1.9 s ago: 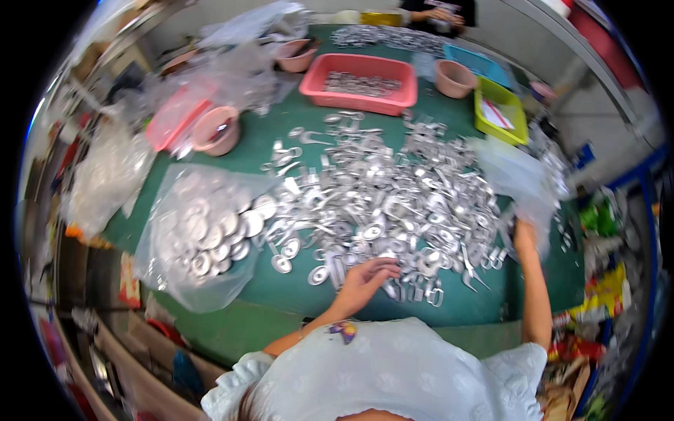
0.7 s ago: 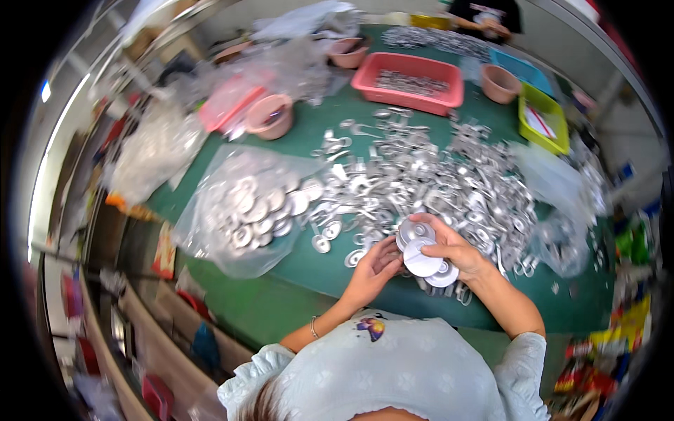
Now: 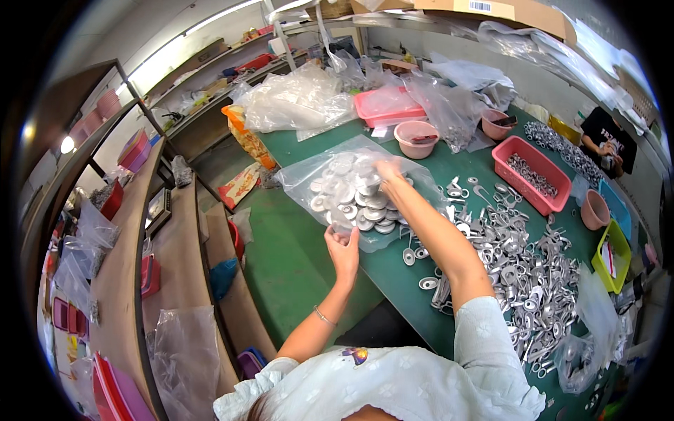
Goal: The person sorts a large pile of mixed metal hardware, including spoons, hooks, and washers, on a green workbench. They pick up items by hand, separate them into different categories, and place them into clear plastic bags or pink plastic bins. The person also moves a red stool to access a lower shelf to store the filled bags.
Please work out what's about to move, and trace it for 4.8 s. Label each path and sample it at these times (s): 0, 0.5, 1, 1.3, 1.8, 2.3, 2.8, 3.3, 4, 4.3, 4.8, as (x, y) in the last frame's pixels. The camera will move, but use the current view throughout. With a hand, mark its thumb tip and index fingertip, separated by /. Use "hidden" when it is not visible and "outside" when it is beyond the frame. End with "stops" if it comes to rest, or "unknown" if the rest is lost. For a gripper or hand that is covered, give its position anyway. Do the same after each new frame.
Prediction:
large clear plastic bag of metal discs: (353, 193) (352, 192) (364, 188) (354, 180) (333, 147) (315, 85) (307, 72) (319, 96) (323, 101) stops
left hand: (357, 228)/(337, 221) (354, 223)/(341, 213) (370, 221)/(371, 240) (355, 210)/(355, 226) (306, 128)/(301, 151) (277, 77)/(273, 92) (268, 76)/(260, 89) (281, 100)/(270, 113) (306, 103)/(309, 95) (299, 78)/(292, 87) (283, 97)/(283, 80)
right hand: (370, 162)/(376, 155) (408, 188)/(415, 172) (465, 205)/(471, 205) (450, 182)/(455, 197) (426, 118)/(420, 130) (384, 56)/(383, 64) (373, 55)/(373, 63) (368, 109)/(396, 123) (369, 122)/(371, 131) (386, 167)/(385, 174) (363, 236)/(398, 233)

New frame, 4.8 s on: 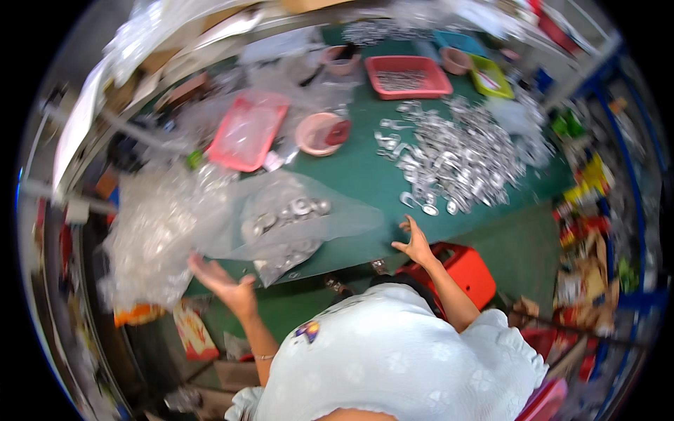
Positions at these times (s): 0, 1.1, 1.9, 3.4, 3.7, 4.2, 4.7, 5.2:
large clear plastic bag of metal discs: (284, 221) (256, 225) outside hidden outside outside outside outside
left hand: (253, 270)/(192, 258) (232, 237)/(242, 236) outside outside outside outside outside outside
right hand: (393, 244)/(405, 215) (295, 188)/(296, 186) (185, 370)/(177, 365) unknown

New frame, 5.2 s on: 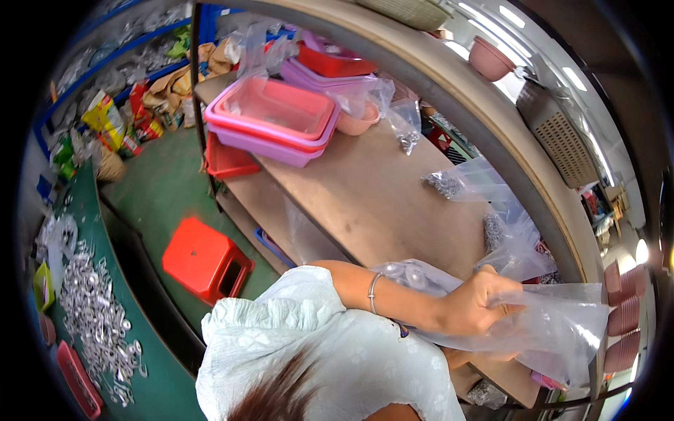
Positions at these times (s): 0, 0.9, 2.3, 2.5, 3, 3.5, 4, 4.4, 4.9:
large clear plastic bag of metal discs: (495, 321) (429, 235) (417, 202) (412, 202) (416, 207) (398, 216) (395, 205) (394, 206) (406, 217)
left hand: (518, 310)/(516, 315) (446, 166)/(447, 166) (446, 152)/(455, 137) (455, 151)/(461, 132) (423, 189)/(432, 188) (364, 192)/(380, 181) (384, 188)/(404, 171) (383, 195)/(378, 191) (390, 206)/(386, 199)
right hand: (548, 327)/(551, 310) (468, 246)/(466, 245) (477, 191)/(501, 185) (479, 176)/(490, 171) (479, 225)/(483, 214) (432, 247)/(433, 234) (438, 227)/(439, 187) (422, 233)/(421, 197) (458, 274)/(470, 259)

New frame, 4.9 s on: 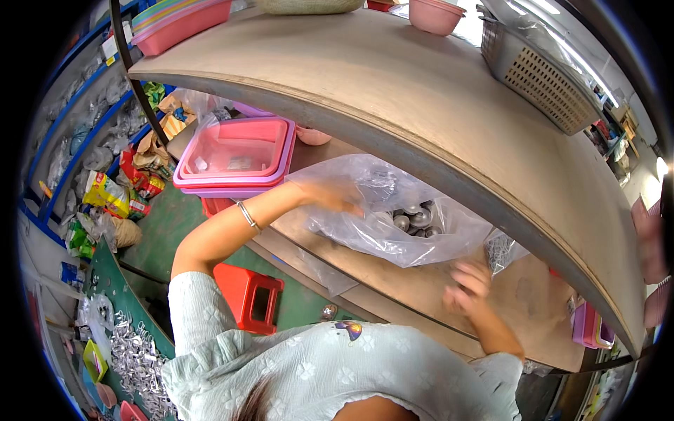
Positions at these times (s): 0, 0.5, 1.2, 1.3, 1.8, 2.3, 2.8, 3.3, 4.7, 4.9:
large clear plastic bag of metal discs: (392, 214) (375, 212) (360, 203) (360, 203) (366, 189) (331, 189) stops
small clear plastic bag: hidden hidden hidden hidden hidden (98, 318) (98, 318) (97, 316) (79, 305) (99, 314)
left hand: (361, 216)/(359, 207) (366, 199)/(354, 197) (373, 200)/(356, 202) (377, 196)/(360, 198) (379, 166)/(378, 146) (260, 326)/(252, 314) (169, 354)/(159, 356) (119, 325)/(116, 329) (114, 323)/(115, 312) (124, 307)/(128, 289)
right hand: (446, 274)/(454, 257) (437, 208)/(429, 201) (420, 171)/(419, 165) (417, 167)/(418, 160) (441, 178)/(454, 170) (276, 311)/(268, 307) (192, 325)/(190, 326) (150, 306)/(148, 300) (63, 269)/(65, 274) (76, 269)/(76, 276)

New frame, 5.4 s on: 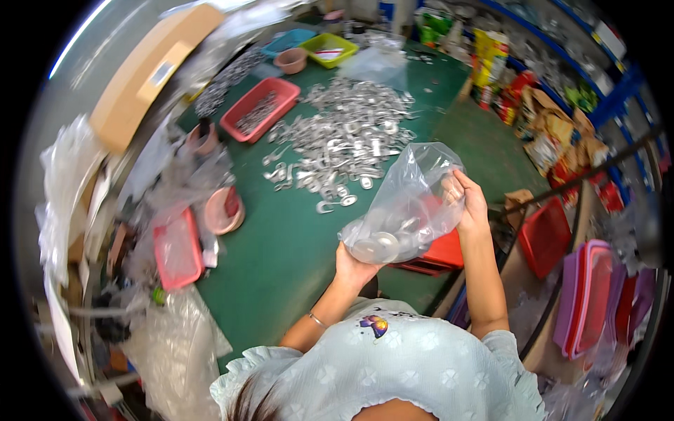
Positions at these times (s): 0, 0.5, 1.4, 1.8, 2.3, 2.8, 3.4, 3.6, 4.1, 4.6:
small clear plastic bag: (403, 210) (288, 227) (295, 217) (283, 216) (273, 216) (283, 211) (278, 214) (271, 210) (283, 220) (386, 332)
left hand: (348, 228)/(373, 219) (267, 259)/(283, 243) (273, 235)/(289, 247) (267, 237)/(282, 246) (287, 250)/(295, 254) (280, 241)/(286, 245) (278, 233)/(281, 241) (271, 236)/(278, 246) (292, 235)/(325, 231) (369, 284)/(396, 292)
right hand: (455, 170)/(454, 177) (327, 186)/(328, 192) (336, 202)/(335, 202) (334, 209)/(337, 201) (303, 225)/(315, 227) (342, 197)/(334, 207) (309, 221)/(306, 222) (284, 229)/(279, 229) (297, 279)/(299, 265) (397, 393)/(406, 369)

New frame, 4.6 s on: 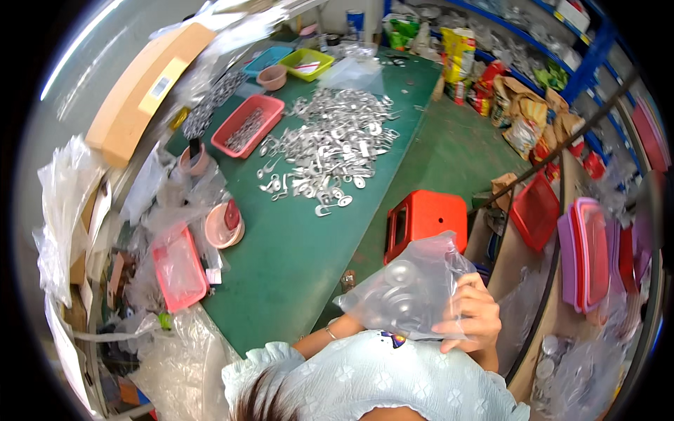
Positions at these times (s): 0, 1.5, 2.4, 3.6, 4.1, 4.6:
small clear plastic bag: (409, 292) (581, 388) (574, 378) (572, 405) (557, 345) (484, 276)
left hand: (377, 272)/(403, 276) (618, 369)/(604, 384) (602, 378)/(609, 372) (586, 383)/(595, 380) (550, 333)/(550, 334) (465, 282)/(470, 274)
right hand: (431, 355)/(434, 329) (593, 392)/(593, 375) (577, 401)/(573, 388) outside (507, 398)/(511, 389) (520, 359)/(521, 354)

